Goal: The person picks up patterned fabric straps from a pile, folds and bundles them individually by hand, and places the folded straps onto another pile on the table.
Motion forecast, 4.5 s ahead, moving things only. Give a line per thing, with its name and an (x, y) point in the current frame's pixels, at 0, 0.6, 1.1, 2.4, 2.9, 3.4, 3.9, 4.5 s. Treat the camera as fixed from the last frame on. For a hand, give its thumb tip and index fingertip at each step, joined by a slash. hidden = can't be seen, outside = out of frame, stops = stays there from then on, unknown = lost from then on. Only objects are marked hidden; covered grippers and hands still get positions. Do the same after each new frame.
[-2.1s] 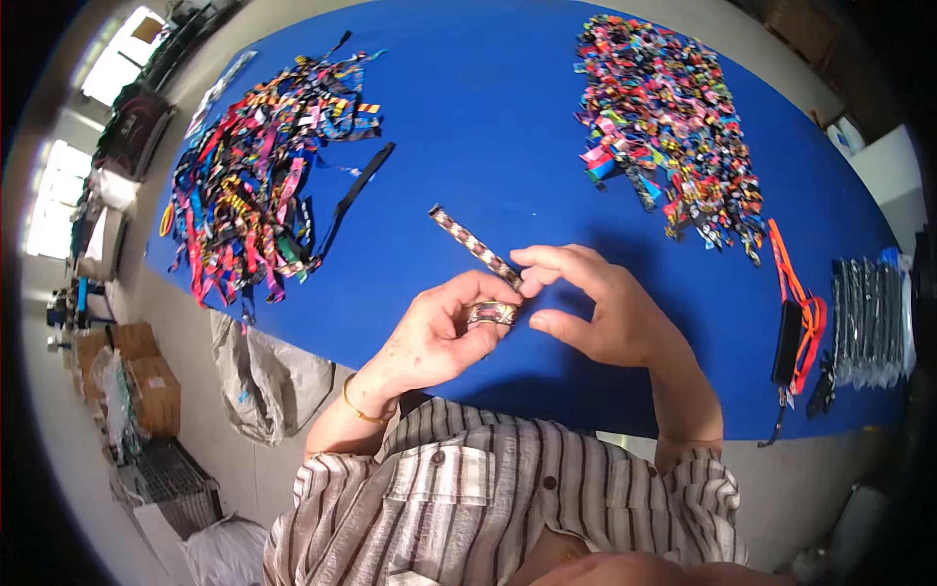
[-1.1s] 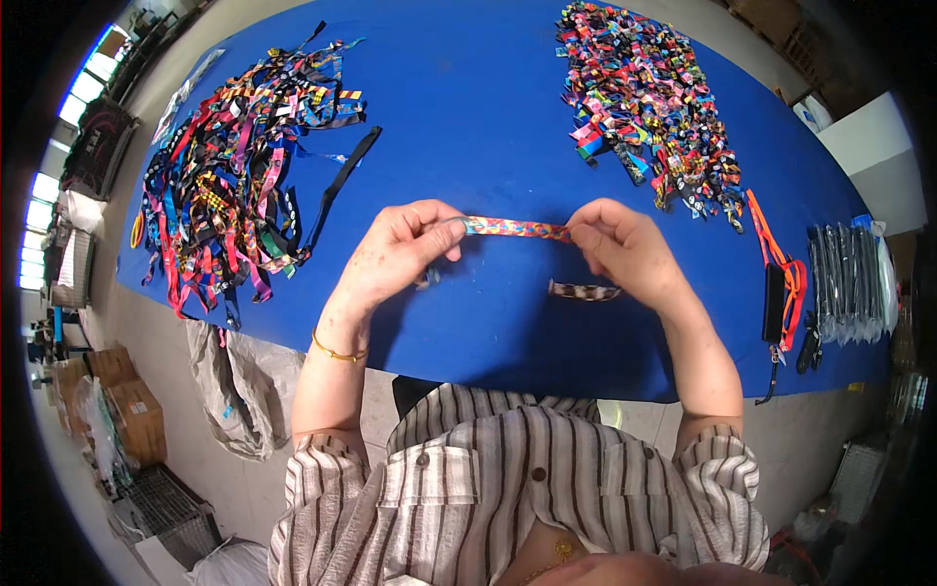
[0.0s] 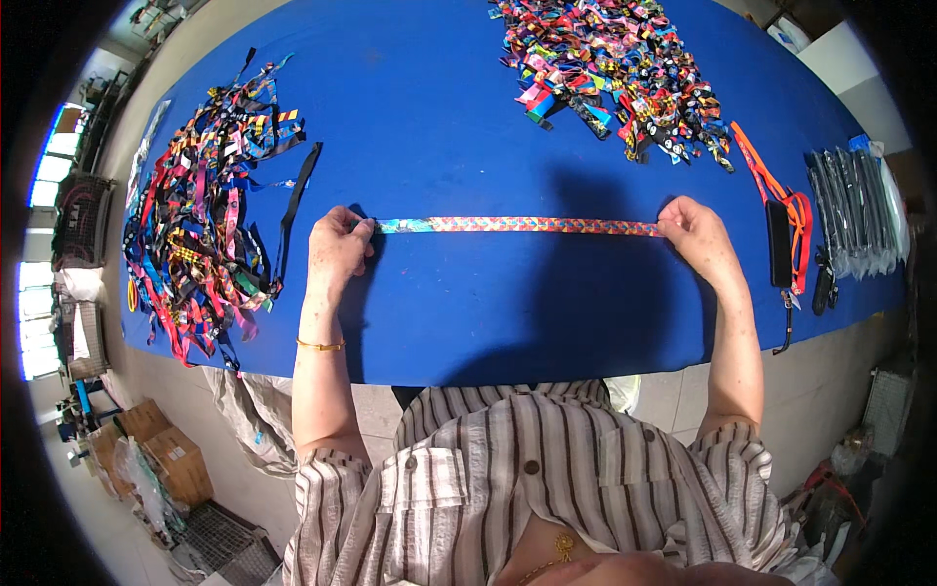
multicolored patterned fabric strap: (512, 224) (524, 228) (526, 229) (524, 228) (525, 227) (518, 227) (471, 227) (467, 217)
left hand: (369, 220)/(365, 230) (360, 232)/(356, 238) (354, 237)/(346, 236) (355, 233)/(350, 238) (356, 233)/(349, 237) (359, 234)/(353, 236) (362, 234)/(354, 244) (452, 224)/(448, 208)
right hand: (664, 225)/(668, 225) (677, 228)/(681, 220) (684, 232)/(695, 225) (685, 228)/(694, 225) (685, 227)/(694, 225) (684, 223)/(693, 221) (488, 214)/(493, 210) (474, 222)/(484, 217)

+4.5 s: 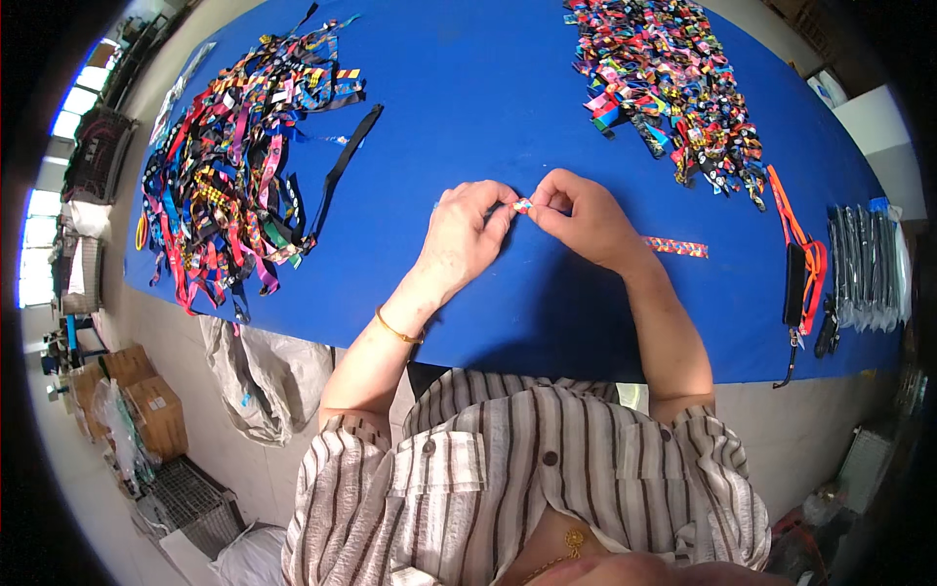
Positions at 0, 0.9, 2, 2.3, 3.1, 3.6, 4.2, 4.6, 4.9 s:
multicolored patterned fabric strap: (524, 207) (583, 205) (572, 227) (572, 237) (551, 190) (544, 193) (542, 188) (563, 199) (561, 198)
left hand: (509, 211)/(507, 195) (574, 193)/(572, 193) (571, 213)/(572, 210) (574, 218)/(574, 220) (535, 162)/(542, 181) (522, 153)/(535, 165) (535, 157)/(538, 178) (554, 168)/(555, 194) (554, 176)/(557, 196)
right hand: (532, 212)/(540, 209) (585, 192)/(580, 184) (572, 199)/(579, 190) (576, 201)/(574, 199) (554, 229)/(556, 204) (573, 211)/(570, 190) (579, 194)/(568, 193) (582, 190)/(575, 181) (578, 194)/(575, 197)

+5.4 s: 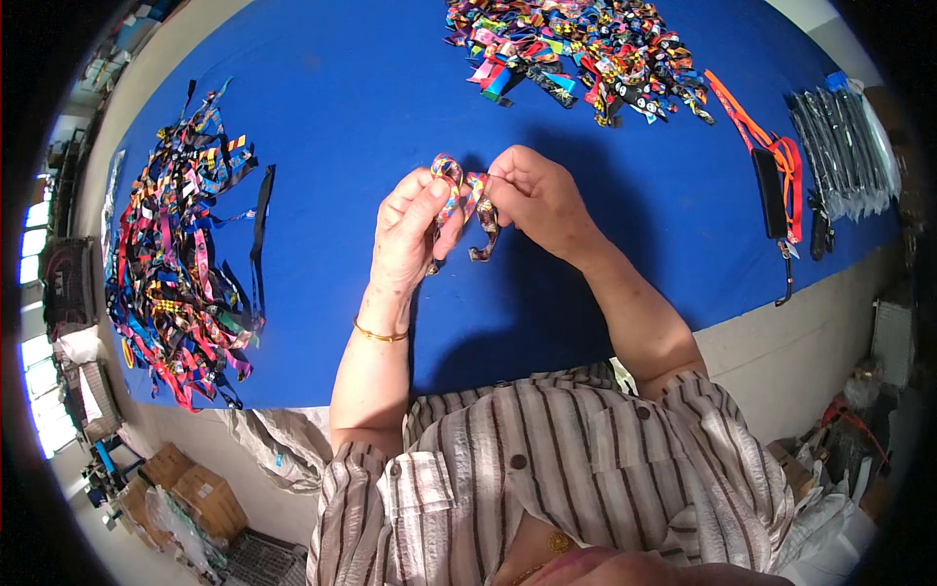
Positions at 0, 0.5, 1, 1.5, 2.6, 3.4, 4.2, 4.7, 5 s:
multicolored patterned fabric strap: (458, 190) (468, 191) (466, 194) (464, 175) (441, 207) (460, 192) (475, 202) stops
left hand: (438, 179)/(460, 194) (451, 177)/(471, 191) (435, 172)/(456, 177) (408, 169)/(431, 166) (419, 173)/(438, 162) (438, 179)/(440, 174) (444, 185)/(456, 166) (458, 183)/(466, 173) (460, 185)/(467, 182)
right hand: (485, 184)/(490, 190) (482, 190)/(488, 192) (495, 168)/(500, 158) (508, 150)/(514, 144) (492, 173)/(497, 172) (488, 168)/(482, 182) (490, 174)/(489, 180) (485, 184)/(485, 200) (479, 190)/(479, 206)

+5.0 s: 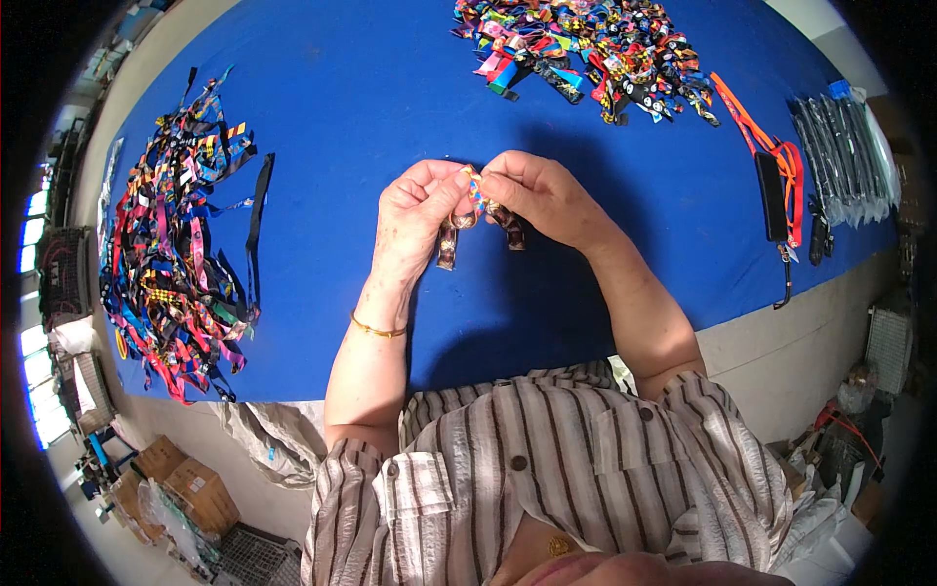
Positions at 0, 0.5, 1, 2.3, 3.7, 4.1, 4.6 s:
left hand: (466, 177)/(473, 174) (446, 165)/(443, 141) (442, 167)/(454, 151) (455, 181)/(464, 168) (473, 186)/(465, 192) (467, 189)/(450, 195) (476, 202)/(451, 202)
right hand: (485, 183)/(484, 199) (492, 172)/(495, 179) (495, 163)/(498, 172) (492, 186)/(489, 189) (486, 197)/(494, 188) (482, 211)/(488, 192) (489, 213)/(488, 186)

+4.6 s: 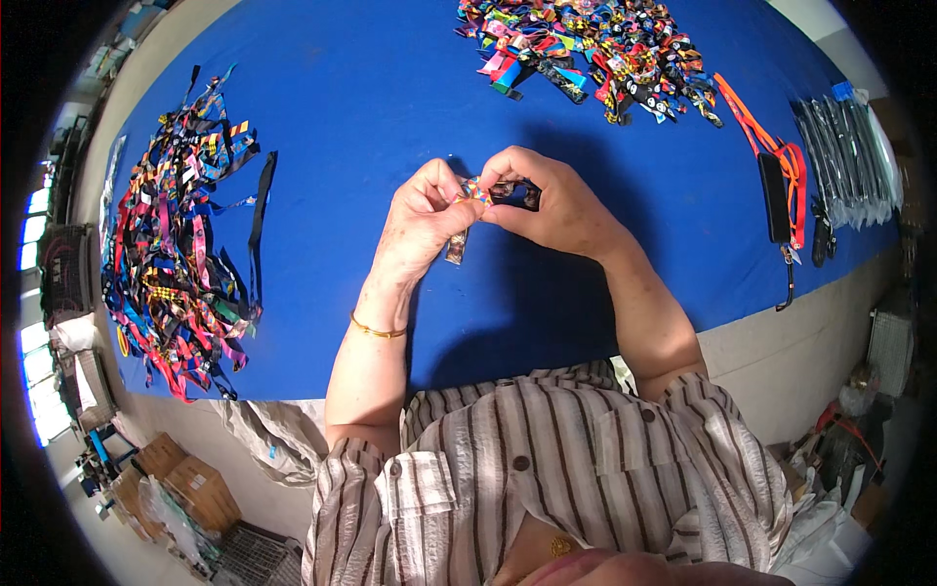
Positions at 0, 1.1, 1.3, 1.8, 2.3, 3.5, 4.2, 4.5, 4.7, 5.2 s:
multicolored patterned fabric strap: (474, 193) (478, 186) (479, 184) (481, 182) (480, 186) (499, 183) (490, 165) (495, 176) (492, 173) (487, 169)
left hand: (480, 201)/(454, 201) (480, 199)/(461, 200) (478, 197)/(460, 200) (476, 198)/(456, 199) (476, 200)/(461, 201) (481, 199)/(475, 198) (476, 184)/(483, 161) (471, 183)/(477, 155) (470, 178)/(468, 168) (451, 172)/(452, 176)
right hand: (492, 213)/(492, 185) (491, 203)/(488, 179) (489, 197)/(486, 181) (491, 198)/(492, 194) (491, 200)/(493, 202) (504, 159)/(503, 168) (513, 150)/(514, 153) stops

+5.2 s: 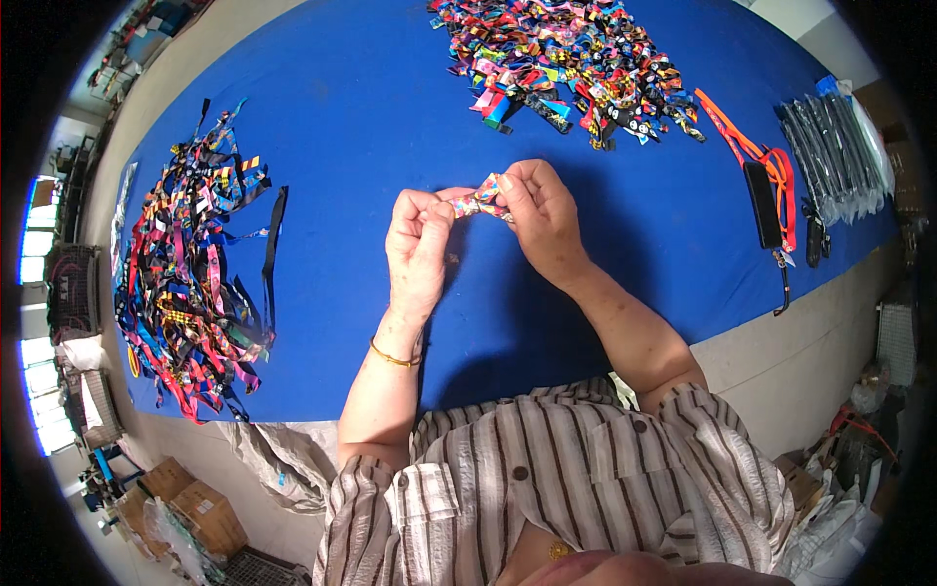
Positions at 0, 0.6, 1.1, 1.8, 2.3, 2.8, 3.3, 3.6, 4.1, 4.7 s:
multicolored patterned fabric strap: (480, 201) (464, 202) (458, 206) (472, 218) (473, 220) (492, 242) (472, 216) stops
left hand: (447, 205)/(448, 209) (449, 202)/(446, 200) (445, 198)/(445, 202) (469, 210)/(458, 207) (469, 210)/(463, 208) (495, 228)/(488, 228) (461, 205)/(451, 209) (461, 205)/(451, 210) (466, 207)/(454, 211) (471, 210)/(458, 212)
right hand: (503, 180)/(500, 185) (482, 201)/(482, 204) (483, 215)/(493, 208) (487, 202)/(486, 206) (492, 200)/(493, 206) (485, 214)/(485, 213) (493, 212)/(482, 198) (494, 211)/(484, 206) (497, 199)/(497, 196) (505, 193)/(499, 179)

